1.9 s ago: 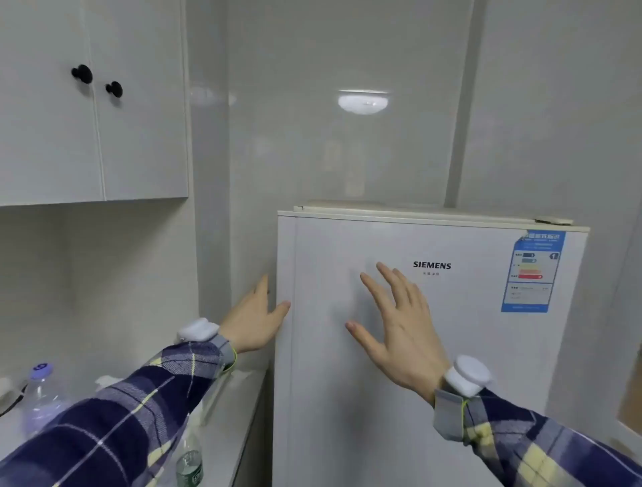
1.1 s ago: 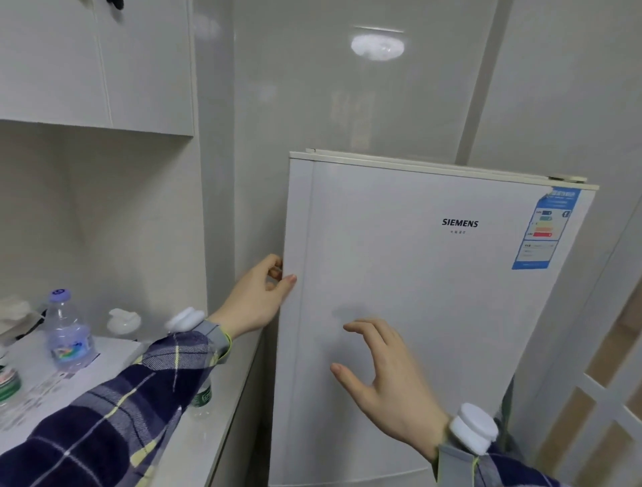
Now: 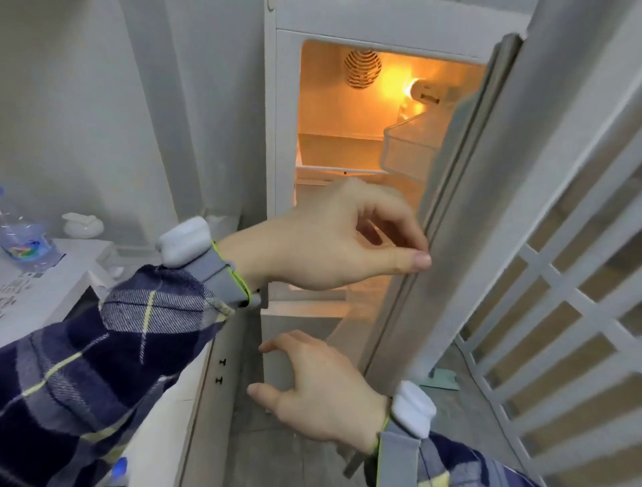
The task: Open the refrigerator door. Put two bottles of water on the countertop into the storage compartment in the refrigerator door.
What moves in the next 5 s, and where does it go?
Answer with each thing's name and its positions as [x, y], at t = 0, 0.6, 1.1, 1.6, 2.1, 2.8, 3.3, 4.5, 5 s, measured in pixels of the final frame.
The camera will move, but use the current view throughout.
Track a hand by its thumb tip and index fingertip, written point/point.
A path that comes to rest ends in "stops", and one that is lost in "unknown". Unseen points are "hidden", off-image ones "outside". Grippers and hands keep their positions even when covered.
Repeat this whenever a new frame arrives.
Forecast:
white refrigerator door: [481, 251] [561, 213] stops
green-capped water bottle with white and green label: hidden hidden hidden hidden outside outside outside [262, 292] [357, 276]
white-capped water bottle with blue label: hidden hidden hidden hidden outside outside outside [197, 293] [287, 260]
left hand: [418, 253]/[416, 252] [352, 249]/[370, 258] [296, 294]/[313, 299] [299, 305]/[313, 309] [194, 363]/[204, 351] outside outside [189, 288]/[190, 264] [283, 250]/[290, 232]
right hand: [250, 385]/[261, 344] [314, 345]/[328, 316] [370, 353]/[380, 349] [361, 352]/[369, 340] [237, 343]/[238, 330] [78, 465]/[48, 443] outside [250, 270]/[243, 256] [362, 256]/[360, 240]

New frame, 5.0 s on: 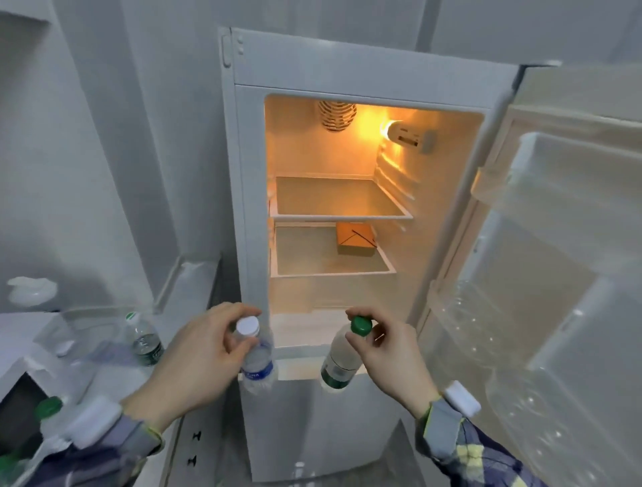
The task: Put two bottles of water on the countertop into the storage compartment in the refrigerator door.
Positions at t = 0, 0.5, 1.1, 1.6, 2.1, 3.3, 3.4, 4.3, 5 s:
green-capped water bottle with white and green label: [344, 356] [420, 352] [424, 361] [431, 362] stops
white-capped water bottle with blue label: [256, 355] [319, 350] [332, 351] [343, 374] [388, 399] [458, 381] [458, 383] hidden hidden
left hand: [253, 336]/[261, 314] [319, 333]/[325, 314] [331, 336]/[336, 317] [343, 352]/[350, 332] [390, 374]/[392, 355] [357, 380]/[360, 369] [352, 385]/[354, 374] outside outside
right hand: [349, 335]/[345, 316] [419, 348]/[412, 326] [426, 340]/[438, 327] [436, 354]/[446, 343] [374, 427]/[380, 381] [435, 392]/[456, 391] [434, 397]/[456, 398] outside/[201, 483] outside

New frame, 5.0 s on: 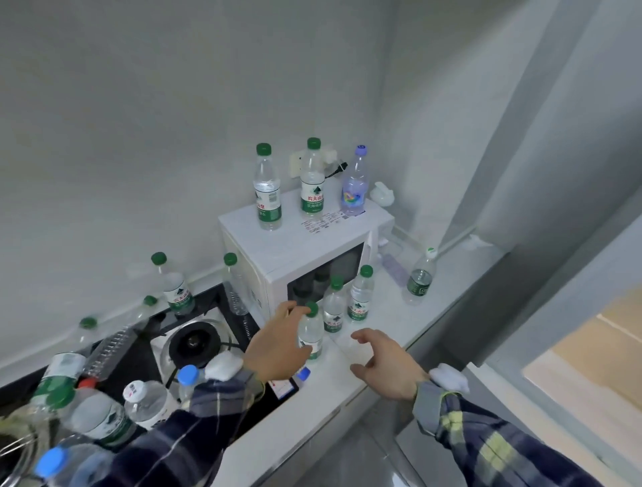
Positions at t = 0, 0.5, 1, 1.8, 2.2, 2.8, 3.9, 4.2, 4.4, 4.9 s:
green-capped water bottle with white and green label: [334, 306] [334, 306] [334, 319] [454, 398] outside outside outside outside outside outside
green-capped water bottle with white and green label: [311, 332] [311, 319] [309, 319] [360, 358] [457, 392] outside outside outside outside outside
left hand: [309, 347]/[307, 311] [313, 330]/[329, 307] [310, 331]/[325, 309] [360, 347]/[364, 330] [456, 381]/[469, 366] [636, 471]/outside outside outside outside outside
right hand: [351, 365]/[352, 337] [350, 309]/[346, 273] [335, 316]/[331, 309] [472, 376]/[474, 362] outside outside outside outside outside outside

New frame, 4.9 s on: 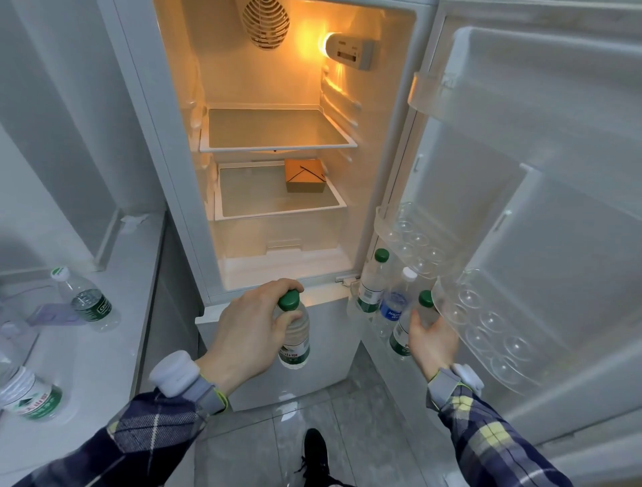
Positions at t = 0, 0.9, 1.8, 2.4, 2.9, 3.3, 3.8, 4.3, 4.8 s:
green-capped water bottle with white and green label: [293, 329] [373, 345] [431, 362] [429, 351] [430, 352] [418, 352] hidden hidden hidden
left hand: [297, 310]/[300, 289] [357, 331]/[359, 297] [310, 344]/[308, 330] [311, 347]/[311, 334] [302, 354]/[301, 341] [227, 391]/[224, 378] outside outside outside
right hand: [418, 311]/[433, 310] [359, 370]/[368, 328] [413, 367]/[430, 353] [411, 354]/[433, 340] [409, 359]/[452, 356] [295, 382]/[290, 368] [120, 446]/[106, 437] outside outside

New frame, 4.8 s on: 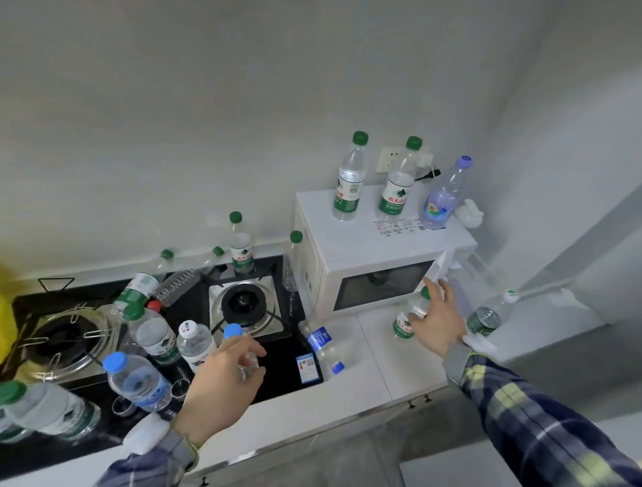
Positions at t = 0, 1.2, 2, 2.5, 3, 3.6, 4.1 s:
green-capped water bottle with white and green label: [411, 313] [376, 372] [372, 350] [369, 346] [363, 341] [409, 383] outside
white-capped water bottle with dark green label: [488, 316] [488, 316] [488, 316] [485, 328] [451, 349] outside outside
left hand: [262, 373]/[264, 361] [361, 377]/[359, 333] [390, 353]/[376, 326] [383, 349]/[369, 320] [380, 347]/[366, 315] [432, 407]/[431, 385] outside
right hand: [412, 314]/[424, 279] [382, 365]/[379, 355] [486, 289]/[488, 266] [481, 323]/[489, 310] [456, 337]/[456, 328] outside/[539, 468] outside

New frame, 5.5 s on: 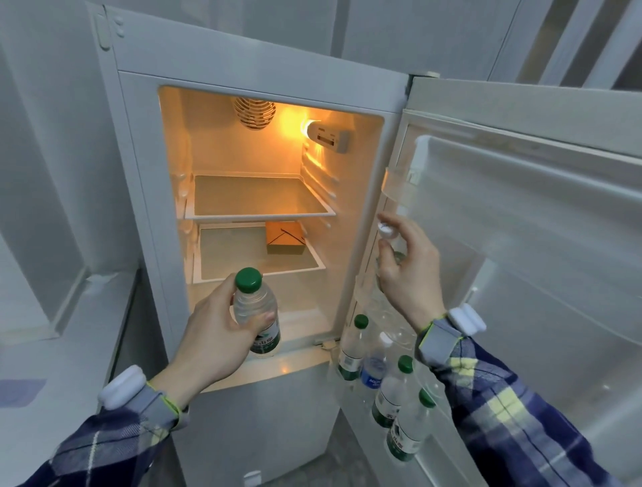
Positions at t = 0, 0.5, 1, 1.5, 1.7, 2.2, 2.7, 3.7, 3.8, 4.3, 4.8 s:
green-capped water bottle with white and green label: [257, 311] [254, 309] [253, 305] [283, 310] [320, 304] [401, 273] [420, 262] [415, 270] stops
left hand: [272, 311]/[262, 282] [270, 309]/[258, 276] [269, 305]/[257, 273] [302, 294]/[294, 273] [333, 297]/[328, 260] [302, 327]/[300, 290] [297, 331]/[300, 303] [318, 307]/[314, 268] [322, 304]/[318, 266] [368, 273]/[350, 228] [384, 292]/[374, 257]
right hand: [390, 242]/[382, 214] [393, 215]/[390, 217] [400, 213]/[398, 219] [298, 362]/[305, 301] [305, 342]/[314, 306] [386, 296]/[398, 266] [393, 287]/[423, 270] [385, 295]/[416, 285] [385, 298]/[415, 287] [390, 304]/[418, 287] [393, 300]/[416, 282]

